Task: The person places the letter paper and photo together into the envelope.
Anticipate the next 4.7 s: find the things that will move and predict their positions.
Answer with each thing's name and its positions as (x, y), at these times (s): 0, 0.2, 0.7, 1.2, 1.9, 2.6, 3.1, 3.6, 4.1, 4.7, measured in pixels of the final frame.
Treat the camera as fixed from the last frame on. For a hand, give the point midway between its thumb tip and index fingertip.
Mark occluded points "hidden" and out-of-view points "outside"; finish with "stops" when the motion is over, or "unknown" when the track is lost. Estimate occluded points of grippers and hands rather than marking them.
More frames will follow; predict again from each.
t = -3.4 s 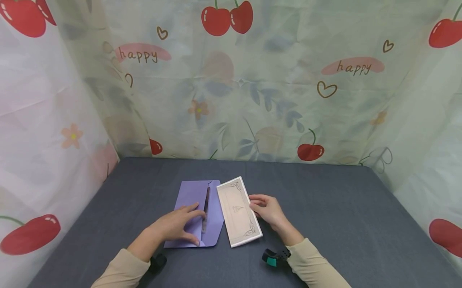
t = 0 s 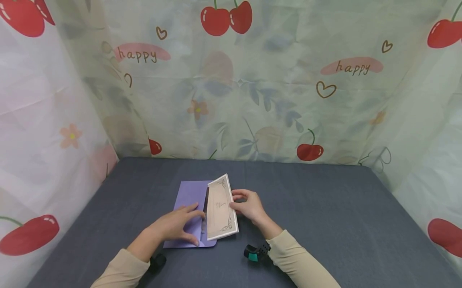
folded cream letter paper with ornate border: (221, 206) (220, 207) (217, 208) (214, 210) (212, 211) (212, 211) stops
right hand: (231, 196) (230, 197) (228, 200) (224, 201) (220, 203) (219, 204) (218, 204) (216, 204) stops

